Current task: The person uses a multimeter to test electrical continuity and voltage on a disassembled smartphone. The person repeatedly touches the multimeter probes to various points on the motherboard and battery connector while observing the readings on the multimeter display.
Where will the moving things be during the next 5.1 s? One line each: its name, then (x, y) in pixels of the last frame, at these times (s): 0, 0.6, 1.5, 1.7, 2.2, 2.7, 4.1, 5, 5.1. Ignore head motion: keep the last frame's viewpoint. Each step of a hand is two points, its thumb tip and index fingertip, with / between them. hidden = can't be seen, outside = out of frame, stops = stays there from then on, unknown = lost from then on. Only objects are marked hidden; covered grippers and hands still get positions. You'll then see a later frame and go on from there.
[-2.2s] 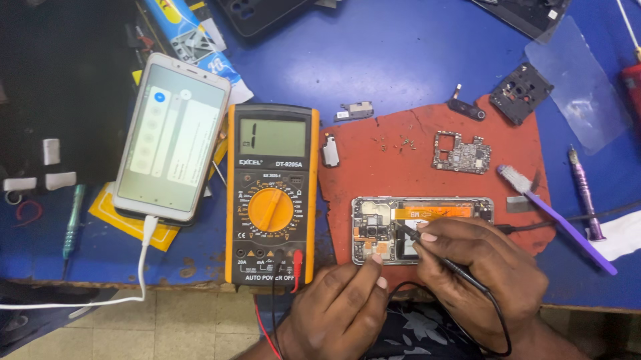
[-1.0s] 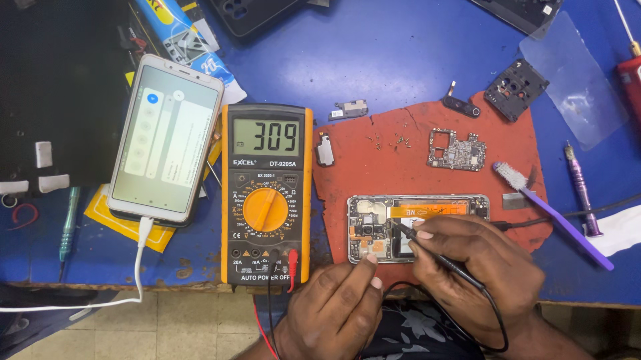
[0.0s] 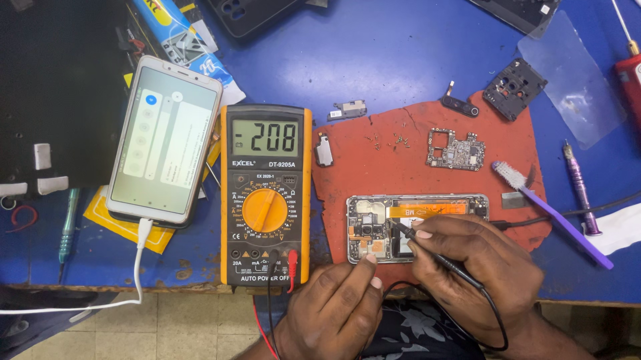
black multimeter probe: (439, 258) (439, 256) (587, 263) (573, 268) (566, 267) (565, 239) (448, 249) (425, 264) (438, 267)
black USB charging cable: (524, 222) (524, 222) (524, 222) (541, 223) (559, 221) (534, 222) outside stops
right hand: (415, 244)/(428, 235) (415, 242)/(429, 234) (557, 254)/(582, 257) (539, 245)/(567, 244) (532, 247)/(558, 246) (516, 242)/(534, 228) (424, 263)/(428, 253) (413, 279)/(403, 259) (417, 277)/(419, 259)

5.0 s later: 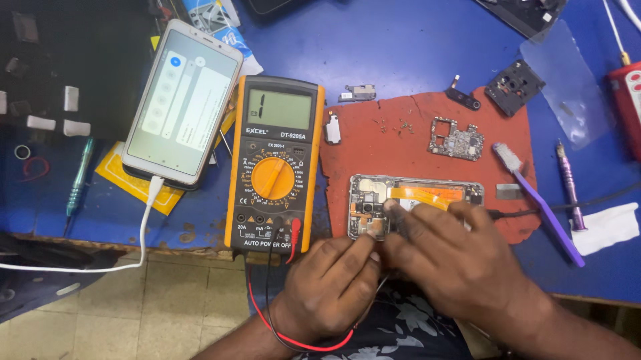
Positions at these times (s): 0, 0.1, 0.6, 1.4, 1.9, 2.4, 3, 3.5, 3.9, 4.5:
black multimeter probe: (416, 240) (428, 243) (461, 217) (512, 164) (510, 163) (512, 163) (513, 165) (512, 168) (506, 178) (463, 239)
red multimeter probe: hidden hidden (373, 282) (353, 299) (352, 297) (354, 296) (356, 297) (354, 298) (355, 299) (359, 295)
disassembled smartphone: (416, 210) (416, 210) (419, 205) (424, 164) (423, 163) (424, 163) (425, 165) (425, 167) (426, 179) (414, 209)
left hand: (375, 265)/(372, 256) (372, 270)/(372, 256) (366, 290)/(372, 290) (360, 277)/(364, 273) (361, 274)/(369, 267) (359, 275)/(370, 262) (359, 278)/(371, 262) (360, 279)/(370, 265) (361, 279)/(371, 264) (367, 289)/(372, 273)
right hand: (404, 255)/(395, 235) (408, 252)/(411, 235) (436, 237)/(452, 217) (470, 171)/(474, 161) (470, 168)/(472, 158) (472, 169)/(474, 160) (471, 171)/(474, 161) (469, 178)/(474, 163) (458, 197)/(470, 176) (429, 256)/(442, 240)

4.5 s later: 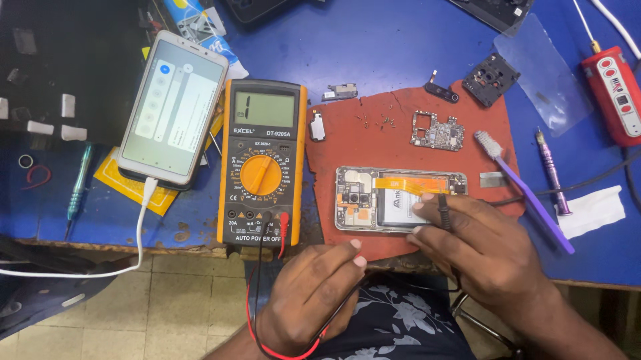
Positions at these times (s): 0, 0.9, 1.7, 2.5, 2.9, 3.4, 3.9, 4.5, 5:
black multimeter probe: (447, 226) (439, 222) (419, 220) (483, 208) (513, 203) (471, 214) (426, 225) (420, 223) (420, 223)
black USB charging cable: (507, 202) (507, 202) (507, 202) (507, 202) (485, 205) (499, 195) stops
left hand: (355, 278)/(356, 258) (361, 252)/(360, 231) (363, 254)/(358, 234) (360, 246)/(358, 235) (363, 251)/(363, 236) (362, 246)/(360, 233) stops
right hand: (416, 244)/(426, 228) (412, 213)/(422, 203) (397, 209)/(409, 202) (512, 205)/(507, 194) (476, 219)/(484, 196) (508, 180)/(502, 173) (411, 220)/(416, 209) (404, 213)/(414, 204) (406, 212)/(415, 204)

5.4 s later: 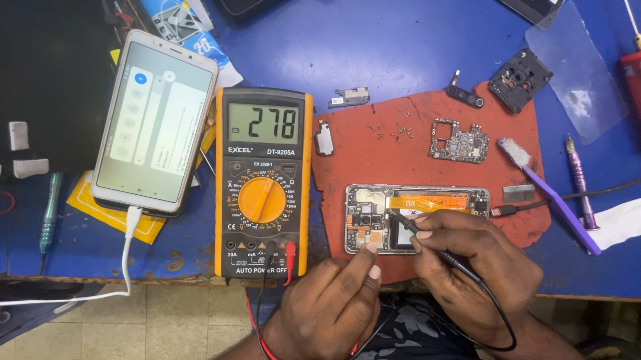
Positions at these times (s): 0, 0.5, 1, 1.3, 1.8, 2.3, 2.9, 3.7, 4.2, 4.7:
black multimeter probe: (439, 251) (439, 251) (437, 249) (437, 251) (541, 294) (577, 264) (543, 264) (440, 243) stops
red multimeter probe: hidden hidden hidden hidden hidden (366, 317) (373, 283) hidden hidden hidden
right hand: (421, 234)/(433, 229) (420, 233)/(434, 229) (420, 233)/(432, 229) (417, 238)/(430, 230) (501, 274)/(535, 266) (560, 253)/(575, 253) (503, 248)/(528, 238) (417, 228)/(433, 221) stops

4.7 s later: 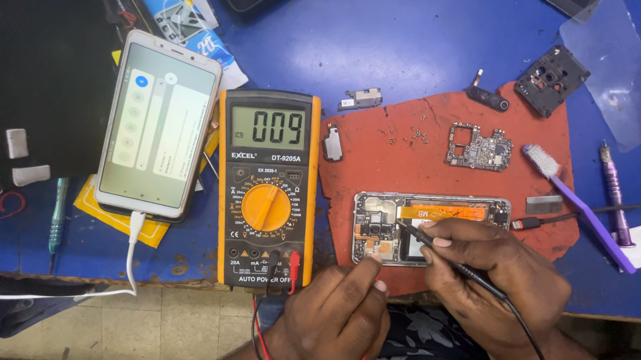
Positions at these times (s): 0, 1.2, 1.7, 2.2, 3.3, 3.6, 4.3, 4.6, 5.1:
black multimeter probe: (453, 261) (450, 260) (453, 258) (452, 258) (499, 280) (517, 296) (527, 294) (485, 276) (486, 266)
red multimeter probe: hidden hidden hidden hidden (374, 304) (375, 297) (402, 252) (396, 238) (399, 233)
left hand: (381, 291)/(375, 284) (380, 292)/(374, 280) (381, 291)/(375, 282) (379, 291)/(375, 281) (378, 289)/(377, 281) (374, 290)/(380, 282) (399, 269)/(409, 269) (398, 259)/(403, 249) (395, 255)/(404, 242)
right hand: (430, 244)/(448, 239) (427, 242)/(444, 237) (430, 239)/(451, 240) (431, 238)/(450, 236) (460, 254)/(480, 248) (477, 273)/(501, 272) (490, 271)/(520, 269) (459, 261)/(472, 249) (454, 240)/(458, 229)

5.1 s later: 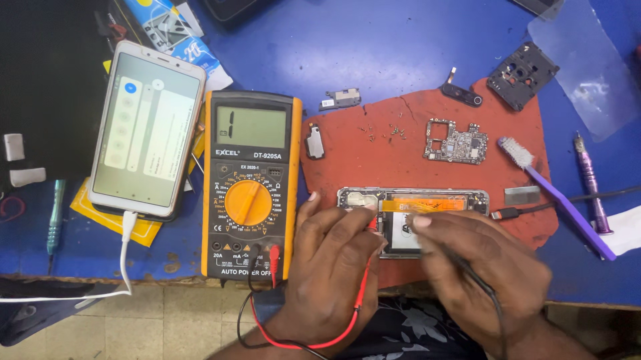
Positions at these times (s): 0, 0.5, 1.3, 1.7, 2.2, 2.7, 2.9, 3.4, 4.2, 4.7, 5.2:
black multimeter probe: (451, 254) (412, 187) (418, 186) (411, 187) (393, 177) (364, 183) (346, 162) (415, 152) (526, 207) (592, 236) (451, 245)
red multimeter probe: (373, 227) (370, 225) (368, 229) (369, 231) (367, 232) (365, 252) (368, 248) (366, 232) (371, 227) stops
orange flex ribbon cable: (423, 206) (405, 205) (411, 203) hidden hidden hidden hidden hidden (479, 215) (530, 206) (530, 206)
right hand: (423, 232)/(424, 220) (382, 220)/(386, 199) (385, 212)/(392, 194) (401, 226)/(384, 200) (417, 207)/(377, 191) (404, 219)/(382, 204) (389, 228)/(372, 199) (459, 227)/(434, 198) (480, 224)/(505, 211) (538, 252)/(554, 221) (425, 236)/(434, 224)

